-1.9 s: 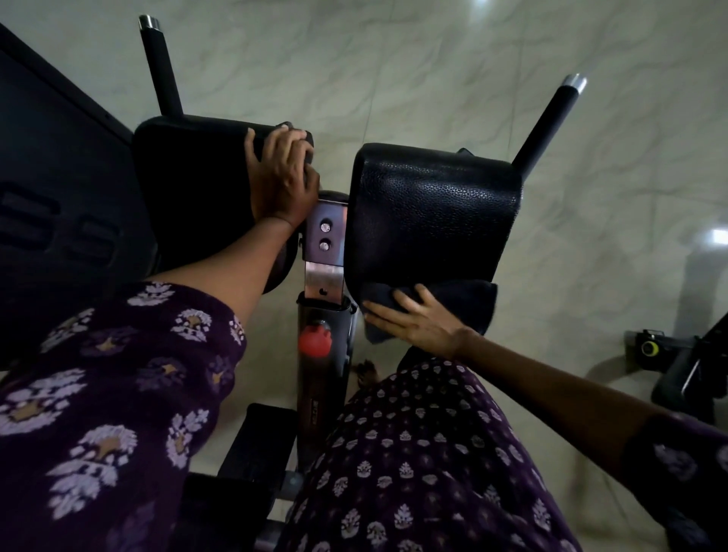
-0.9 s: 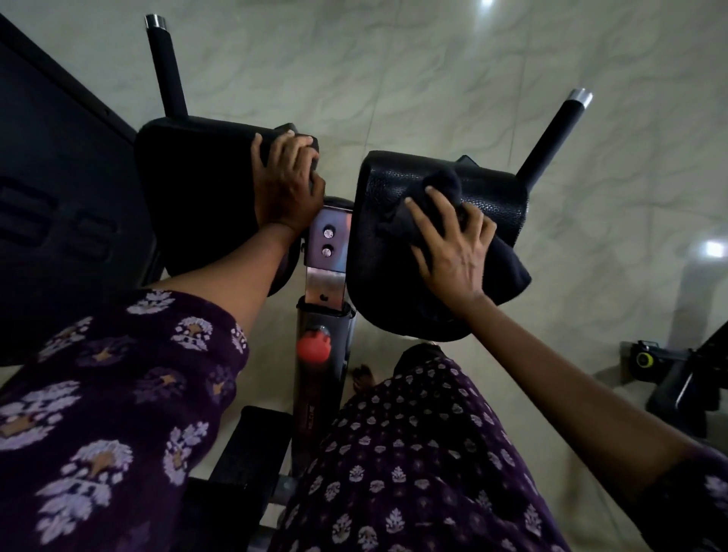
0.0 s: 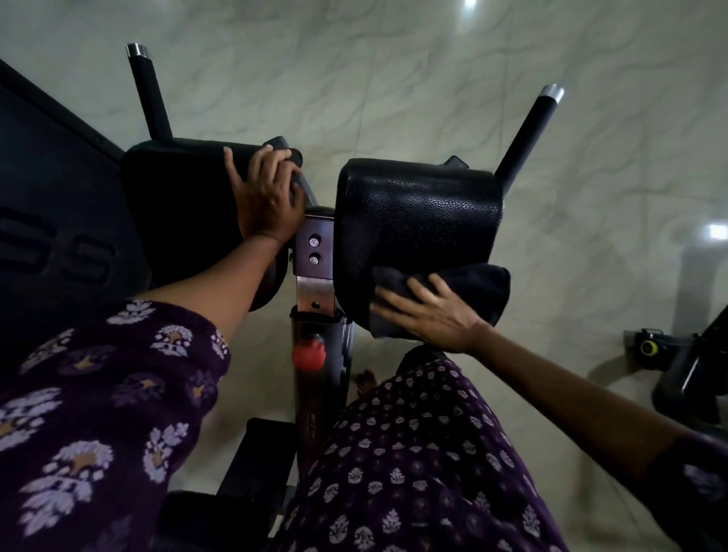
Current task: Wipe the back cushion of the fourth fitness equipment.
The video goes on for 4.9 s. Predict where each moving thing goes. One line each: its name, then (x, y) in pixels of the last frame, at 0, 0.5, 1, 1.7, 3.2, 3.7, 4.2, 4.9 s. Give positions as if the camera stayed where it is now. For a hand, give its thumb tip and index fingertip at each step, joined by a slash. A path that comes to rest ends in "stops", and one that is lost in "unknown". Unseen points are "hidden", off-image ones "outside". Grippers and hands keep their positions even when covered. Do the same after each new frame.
dark grey cleaning cloth: (441, 298) (471, 262) (483, 225) (499, 264) (511, 227) (516, 208) (499, 198) (478, 191)
left hand: (288, 182)/(291, 175) (297, 180)/(289, 163) (419, 187)/(409, 173) (444, 202)/(433, 174) (442, 203)/(430, 173) (445, 204)/(434, 173) (447, 201)/(429, 177) (436, 197)/(380, 199)
right hand: (404, 318)/(374, 298) (429, 283)/(424, 242) (468, 241)/(483, 200) (498, 271)/(494, 255) (508, 199)/(500, 194) (494, 179)/(489, 171) (473, 176)/(460, 167) (436, 171)/(425, 167)

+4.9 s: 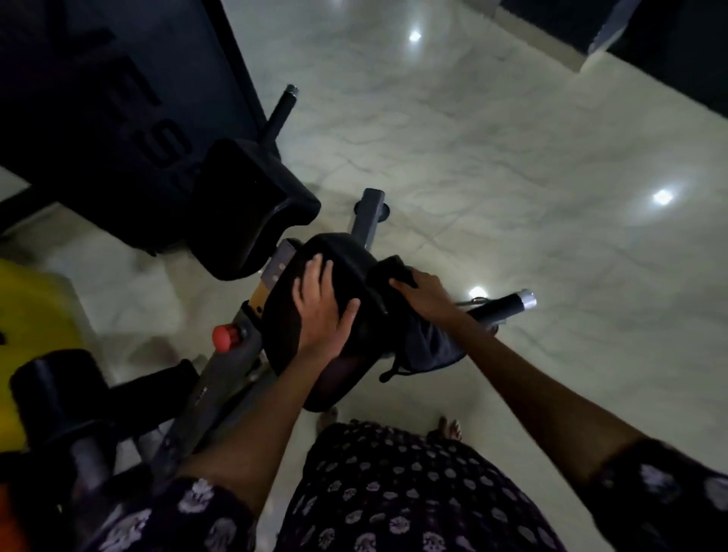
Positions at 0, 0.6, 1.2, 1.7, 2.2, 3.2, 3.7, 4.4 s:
dark grey cleaning cloth: (415, 319) (387, 274) (339, 241) (364, 266) (383, 286) (316, 285) (290, 310) (308, 277)
left hand: (356, 295)/(330, 269) (353, 307)/(323, 293) (350, 306)/(323, 293) (334, 325)/(309, 323) (324, 340)/(303, 342) (317, 378)/(307, 403) (315, 377)/(305, 400) (350, 332)/(337, 354)
right hand: (389, 281)/(393, 274) (355, 248)/(358, 237) (310, 242)/(303, 220) (343, 270)/(326, 255) (356, 301)/(333, 290) (302, 329)/(276, 327) (279, 355)/(257, 348) (296, 319)/(278, 314)

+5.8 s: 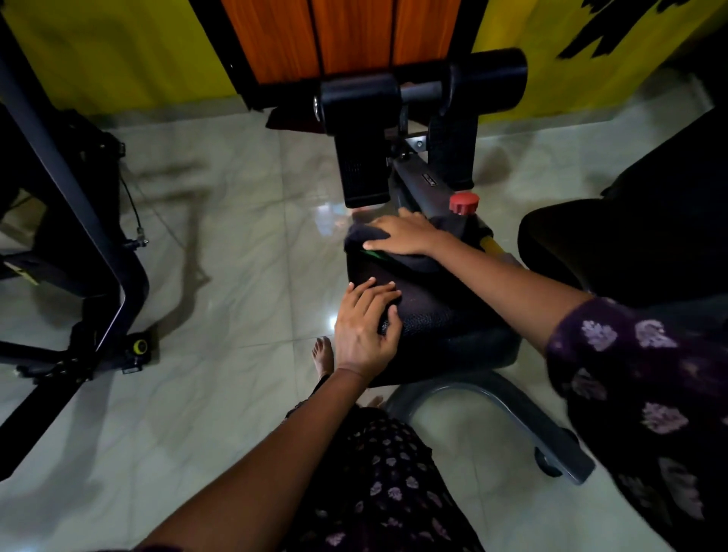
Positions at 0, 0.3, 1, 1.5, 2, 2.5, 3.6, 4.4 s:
dark grey cleaning cloth: (398, 245) (463, 270) (500, 319) (494, 309) (502, 327) (706, 362) (667, 327) (720, 301)
left hand: (390, 303)/(394, 293) (389, 299)/(390, 292) (385, 303)/(392, 300) (384, 307)/(391, 303) (398, 293)/(372, 280) (508, 290)/(474, 278) (520, 293)/(484, 272) (516, 293)/(482, 274)
right hand: (366, 248)/(369, 227) (424, 260)/(424, 235) (458, 287)/(479, 279) (469, 260)/(489, 252) (497, 322)/(502, 303) outside (662, 296)/(681, 282) (713, 256)/(727, 246)

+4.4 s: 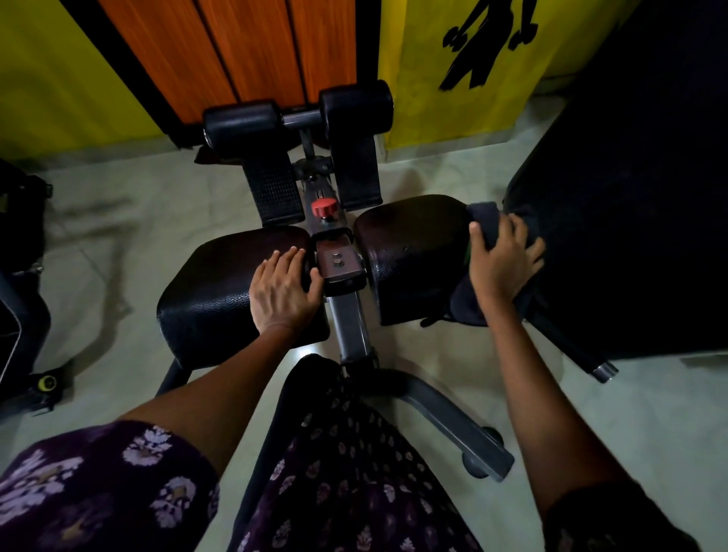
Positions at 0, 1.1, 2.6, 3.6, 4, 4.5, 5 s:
dark grey cleaning cloth: (491, 264) (446, 280) (466, 227) (442, 219) (390, 227) (459, 229) (485, 241)
left hand: (312, 269)/(297, 259) (313, 270)/(297, 257) (309, 270)/(294, 258) (299, 260)/(289, 258) stops
right hand: (471, 225)/(492, 218) (416, 252)/(437, 239) (423, 209)/(432, 198) (406, 214)/(397, 209) (347, 234)/(338, 222) (436, 244)/(419, 217) (465, 277)/(434, 247)

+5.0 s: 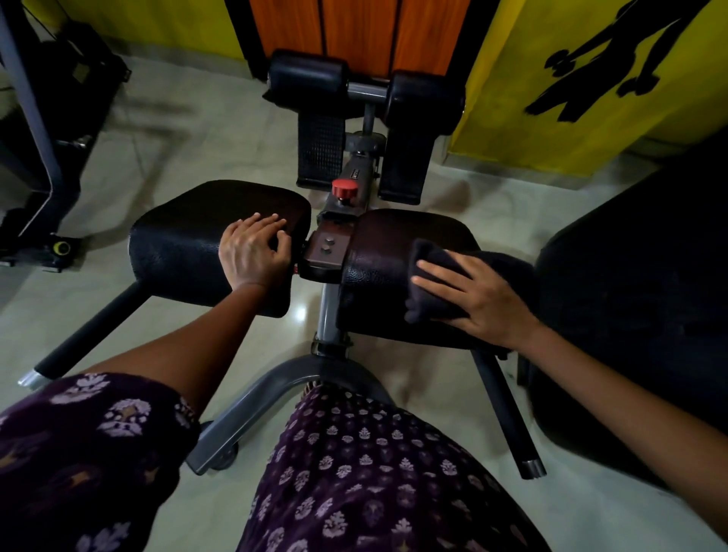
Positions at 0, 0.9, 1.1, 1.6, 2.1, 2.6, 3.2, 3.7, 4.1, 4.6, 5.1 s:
dark grey cleaning cloth: (466, 287) (396, 264) (393, 233) (387, 243) (440, 248) (414, 220) (472, 261) (408, 292) (384, 256) (387, 229) (418, 276)
left hand: (277, 229)/(276, 225) (276, 228)/(276, 225) (276, 229)/(276, 224) (275, 230)/(274, 225) (277, 231)/(277, 225) (276, 231)/(275, 225) (278, 232)/(277, 226) (287, 234)/(287, 229) (280, 236)/(286, 236) (278, 234)/(283, 228) (278, 231)/(281, 227)
right hand: (433, 313)/(413, 272) (347, 270)/(337, 235) (339, 220)/(345, 219) (341, 234)/(349, 213) (399, 227)/(410, 212) (381, 206)/(389, 201) (445, 233)/(452, 229) (357, 274)/(378, 246) (335, 250)/(343, 242) (339, 218)/(346, 219) (375, 297)/(375, 253)

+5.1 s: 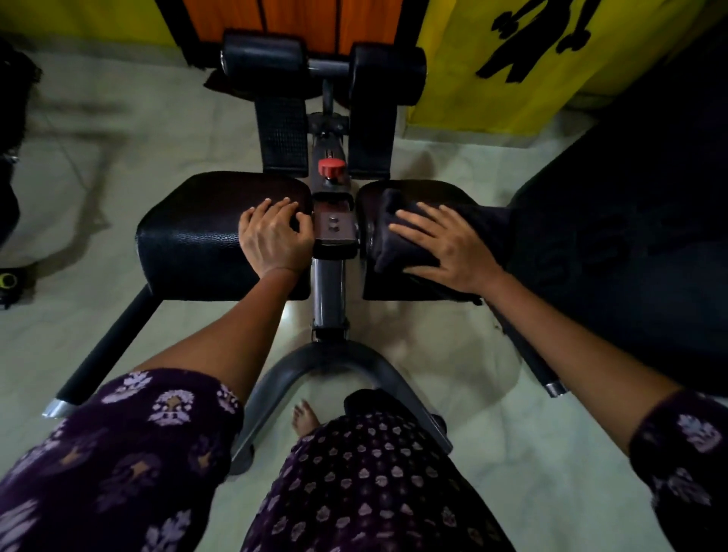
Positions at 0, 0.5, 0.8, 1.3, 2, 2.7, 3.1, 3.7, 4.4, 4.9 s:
dark grey cleaning cloth: (441, 237) (406, 266) (470, 270) (482, 257) (463, 213) (452, 205) (456, 205) (429, 242) (384, 249) (366, 198)
left hand: (295, 214)/(293, 210) (297, 209)/(292, 204) (311, 216)/(299, 205) (437, 224)/(427, 198) (454, 227)/(425, 215) (454, 227)/(435, 215) (458, 225)/(437, 222) (268, 220)/(256, 208) (260, 227)/(251, 214) (257, 230)/(246, 211)
right hand: (403, 264)/(395, 222) (365, 274)/(386, 245) (448, 266)/(474, 245) (491, 222)/(497, 219) (432, 188)/(430, 188) (425, 189)/(421, 183) (429, 196)/(426, 187) (367, 252)/(361, 224) (358, 269)/(364, 255) (343, 199)/(347, 205)

